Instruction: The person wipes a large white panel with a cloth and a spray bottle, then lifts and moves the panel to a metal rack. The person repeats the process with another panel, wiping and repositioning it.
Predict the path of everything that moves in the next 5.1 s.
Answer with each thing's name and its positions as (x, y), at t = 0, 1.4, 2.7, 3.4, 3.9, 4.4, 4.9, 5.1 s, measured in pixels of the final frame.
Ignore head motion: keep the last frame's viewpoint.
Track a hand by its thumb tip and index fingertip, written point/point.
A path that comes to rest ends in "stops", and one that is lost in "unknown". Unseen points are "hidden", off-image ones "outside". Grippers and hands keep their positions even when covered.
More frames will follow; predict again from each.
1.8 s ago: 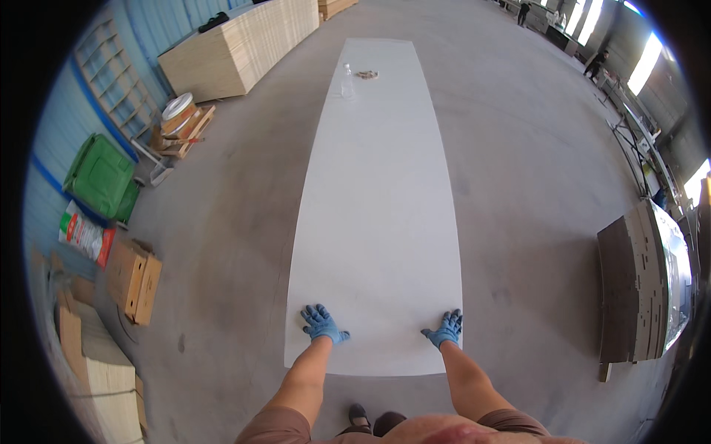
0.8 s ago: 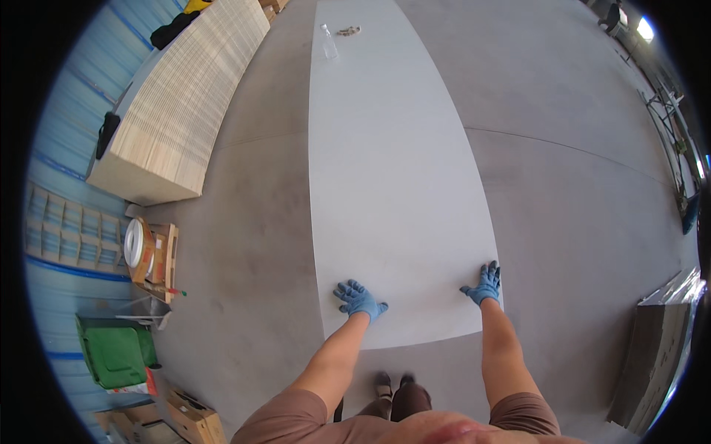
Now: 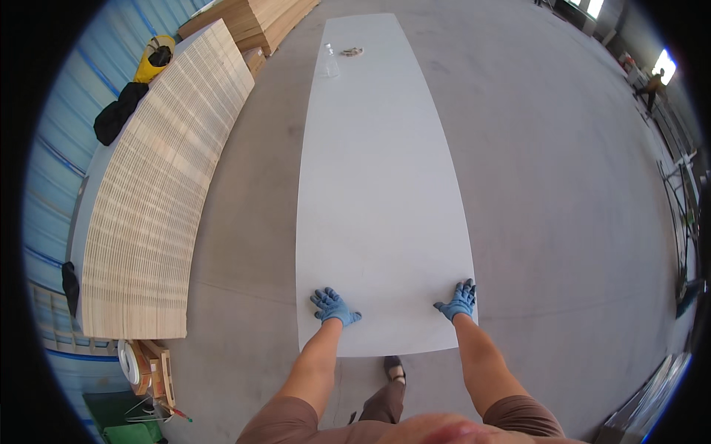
long white panel on wheeled rack: (377, 159) outside outside outside outside outside outside outside
left hand: (361, 315)/(326, 288) (375, 17)/(360, 15) outside unknown
right hand: (434, 305)/(464, 282) (407, 16)/(419, 14) outside unknown

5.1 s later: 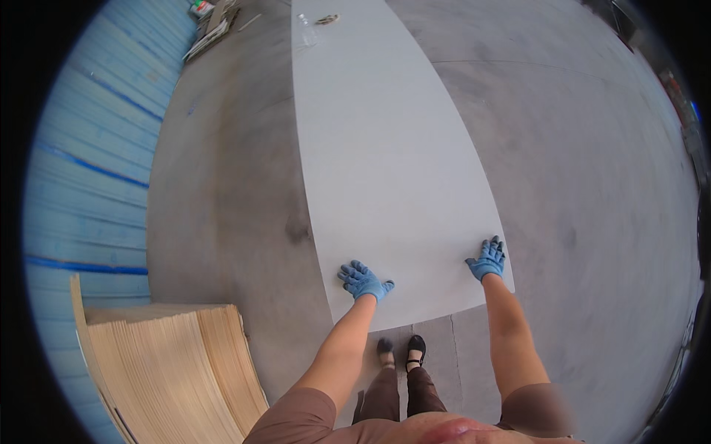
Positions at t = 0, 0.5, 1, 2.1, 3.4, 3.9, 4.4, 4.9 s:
long white panel on wheeled rack: (380, 128) (378, 75) outside (304, 25) stops
left hand: (391, 282)/(350, 260) (381, 185)/(345, 176) (539, 78)/(493, 79) outside outside outside outside outside
right hand: (466, 262)/(489, 240) (567, 345)/(578, 344) (664, 271)/(656, 286) (654, 95)/(655, 110) outside outside outside outside

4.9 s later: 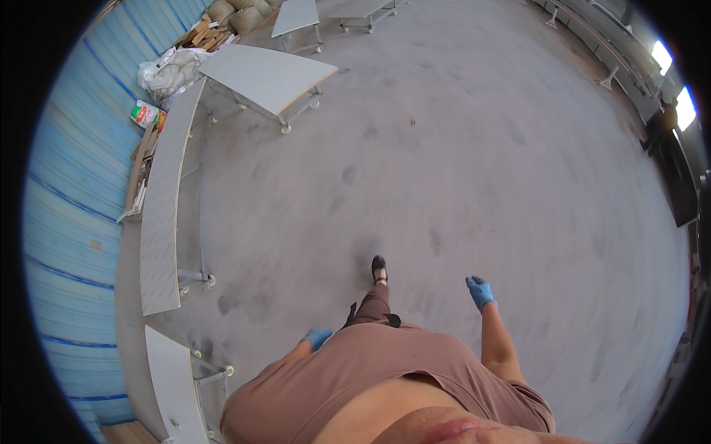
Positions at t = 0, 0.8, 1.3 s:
left hand: (333, 329)/(332, 331) (365, 126)/(362, 132) (347, 110)/(346, 121)
right hand: (467, 281)/(471, 280) (452, 169)/(459, 180) (421, 74)/(425, 79)

